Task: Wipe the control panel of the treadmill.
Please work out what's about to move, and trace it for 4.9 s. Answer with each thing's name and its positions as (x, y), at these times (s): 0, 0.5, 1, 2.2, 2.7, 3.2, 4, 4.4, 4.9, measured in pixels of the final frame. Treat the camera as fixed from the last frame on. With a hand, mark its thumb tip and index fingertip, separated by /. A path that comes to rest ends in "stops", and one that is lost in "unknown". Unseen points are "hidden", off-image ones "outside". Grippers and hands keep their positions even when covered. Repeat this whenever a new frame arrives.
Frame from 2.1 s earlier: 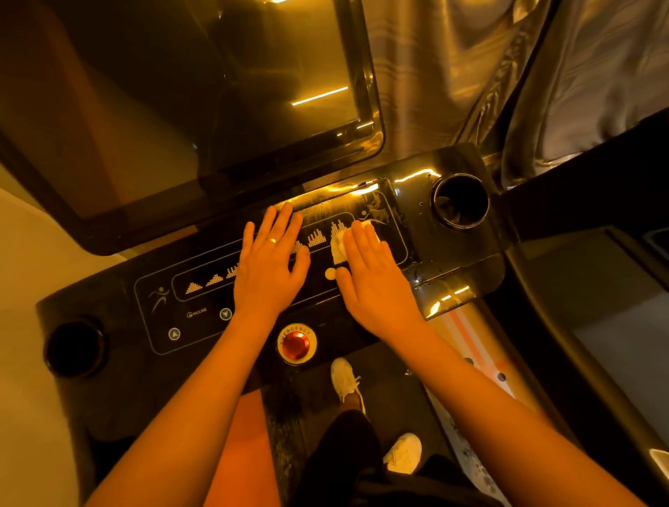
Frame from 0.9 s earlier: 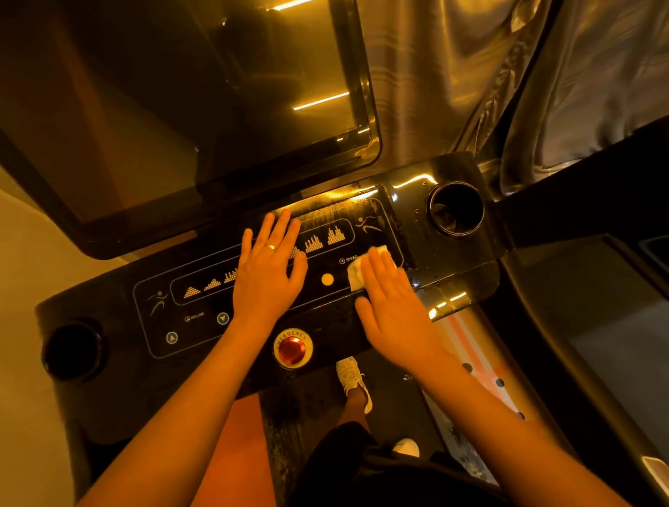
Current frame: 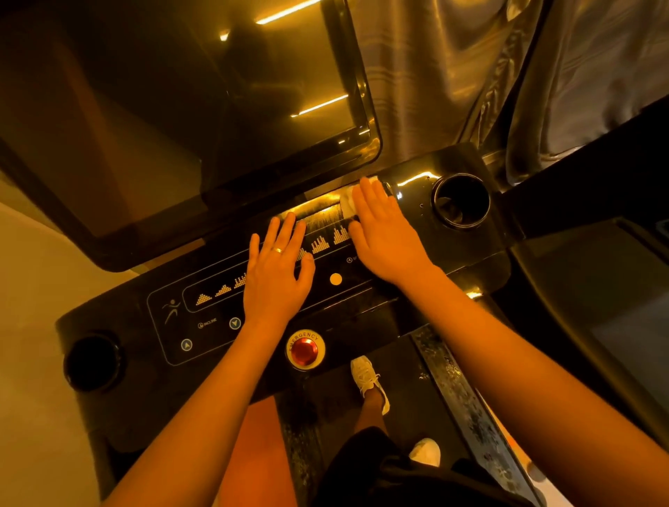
small folded white wipe: (353, 199) (356, 210) (367, 236) (364, 210) (372, 226) (365, 204) (364, 194) (375, 209) (390, 243)
left hand: (305, 252)/(299, 222) (306, 252)/(298, 220) (307, 251)/(299, 223) (337, 233)/(335, 202) (337, 232)/(336, 202) (337, 233)/(336, 202) (339, 233)/(335, 205) (345, 235)/(334, 205) (346, 234)/(335, 203)
right hand: (356, 219)/(360, 188) (359, 229)/(364, 197) (369, 259)/(374, 222) (366, 230)/(374, 196) (374, 245)/(382, 210) (369, 219)/(375, 187) (371, 216)/(374, 182) (378, 228)/(382, 192) (394, 264)/(396, 224)

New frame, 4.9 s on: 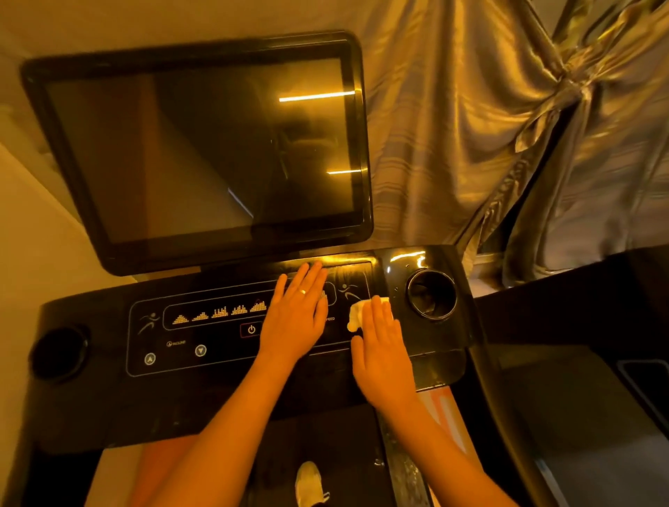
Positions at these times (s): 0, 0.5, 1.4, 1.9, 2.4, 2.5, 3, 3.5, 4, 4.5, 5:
small folded white wipe: (360, 314) (363, 339) (356, 256) (365, 296) (367, 304) (365, 282) (370, 306) (374, 304) (373, 261) (376, 269) (394, 257)
left hand: (323, 295)/(321, 267) (322, 295)/(318, 267) (322, 296)/(318, 269) (321, 296)/(318, 268) (321, 295)/(318, 269) (321, 296)/(318, 268) (322, 295)/(318, 269) (323, 295)/(319, 269) (322, 296)/(319, 269) (322, 297)/(320, 270) (359, 284)/(357, 255)
right hand: (358, 334)/(369, 299) (360, 361)/(370, 322) (358, 274)/(364, 251) (367, 317)/(376, 284) (365, 324)/(375, 291) (364, 299)/(374, 270) (369, 325)/(378, 291) (373, 324)/(383, 290) (371, 281)/(380, 257) (376, 283)/(385, 256) (397, 272)/(397, 246)

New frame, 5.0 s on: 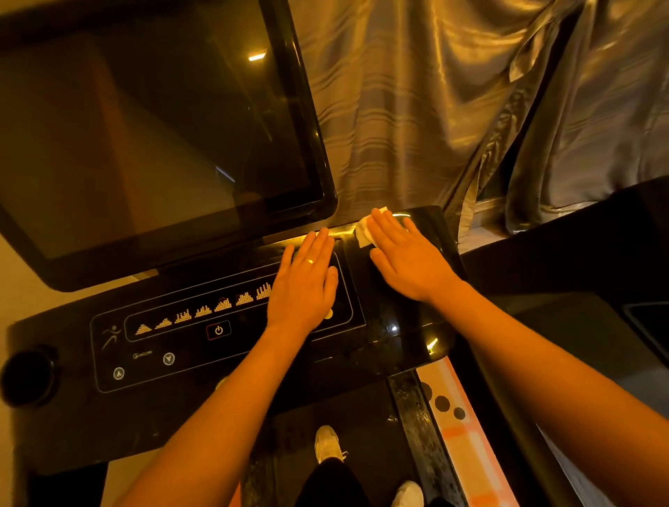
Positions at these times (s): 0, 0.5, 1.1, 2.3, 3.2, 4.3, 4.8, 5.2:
small folded white wipe: (367, 230) (381, 221) (408, 213) (448, 278) (438, 242) (376, 298) (363, 269) (366, 273)
left hand: (330, 266)/(325, 234) (340, 258)/(331, 228) (342, 256)/(332, 225) (342, 255)/(332, 225) (345, 265)/(338, 233) stops
right hand: (371, 248)/(370, 216) (385, 240)/(385, 212) (415, 226)/(411, 204) (450, 297)/(444, 268) (442, 260)/(441, 235) (371, 319)/(378, 284) (363, 299)/(369, 264) (367, 298)/(372, 264)

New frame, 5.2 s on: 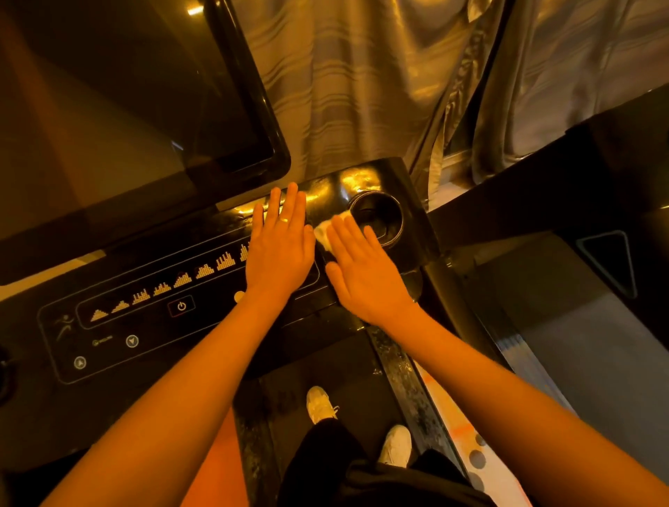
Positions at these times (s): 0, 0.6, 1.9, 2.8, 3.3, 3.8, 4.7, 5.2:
small folded white wipe: (328, 232) (359, 268) (395, 188) (388, 180) (409, 208) (411, 207) (402, 173) (413, 192)
left hand: (306, 224)/(297, 194) (307, 225)/(297, 194) (312, 217)/(305, 185) (311, 216)/(304, 184) (310, 217)/(303, 184) (317, 215)/(305, 182) stops
right hand: (331, 257)/(334, 222) (363, 296)/(363, 260) (401, 206)/(392, 182) (397, 190)/(397, 167) (412, 224)/(409, 201) (417, 217)/(416, 190) (413, 177)/(404, 171) (422, 190)/(410, 189)

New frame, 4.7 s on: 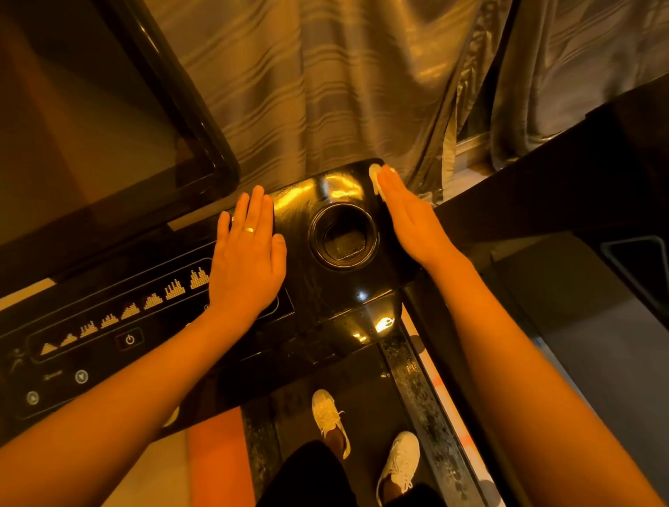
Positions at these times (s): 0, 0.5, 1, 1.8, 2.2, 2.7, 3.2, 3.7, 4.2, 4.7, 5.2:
small folded white wipe: (376, 179) (391, 201) (396, 270) (383, 306) (336, 330) (323, 336) (327, 338) (315, 340) (306, 340) (285, 348) (275, 352)
left hand: (275, 233)/(263, 196) (276, 230)/(264, 193) (275, 245)/(273, 208) (234, 317)/(232, 282) (238, 318)/(233, 282) (232, 324)/(229, 286) (200, 356)/(194, 314) (189, 381)/(188, 338) (189, 390)/(188, 349) (189, 390)/(188, 350) (157, 399)/(158, 356)
right hand: (387, 184)/(381, 175) (398, 200)/(390, 195) (396, 291)/(403, 255) (373, 336)/(387, 299) (337, 361)/(343, 314) (327, 369)/(333, 322) (321, 372)/(334, 324) (303, 371)/(322, 327) (295, 373)/(311, 331) (274, 388)/(287, 339) (265, 388)/(279, 340)

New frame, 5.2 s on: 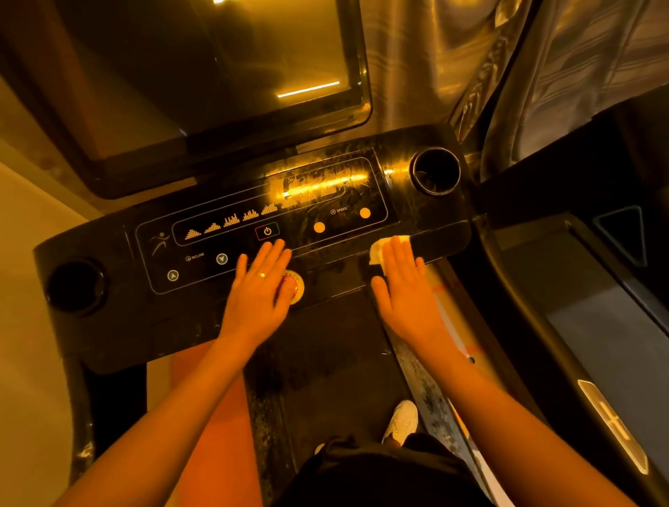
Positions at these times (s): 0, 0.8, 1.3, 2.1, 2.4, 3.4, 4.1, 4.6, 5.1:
small folded white wipe: (384, 251) (313, 277) (325, 276) (312, 286) (292, 305) (243, 307) (249, 298) (231, 315) (214, 323)
left hand: (291, 278)/(288, 248) (252, 289)/(251, 258) (252, 288)/(252, 256) (252, 289)/(251, 258) (216, 314)/(211, 281) (234, 336)/(232, 300) (278, 320)/(261, 285) (257, 335)/(239, 301) (240, 345)/(223, 309)
right hand: (375, 277)/(385, 244) (310, 310)/(315, 271) (323, 306)/(329, 269) (297, 330)/(308, 283) (284, 350)/(295, 301) (260, 322)/(246, 278) (293, 259)/(286, 230) (294, 259)/(286, 230) (271, 258)/(267, 231)

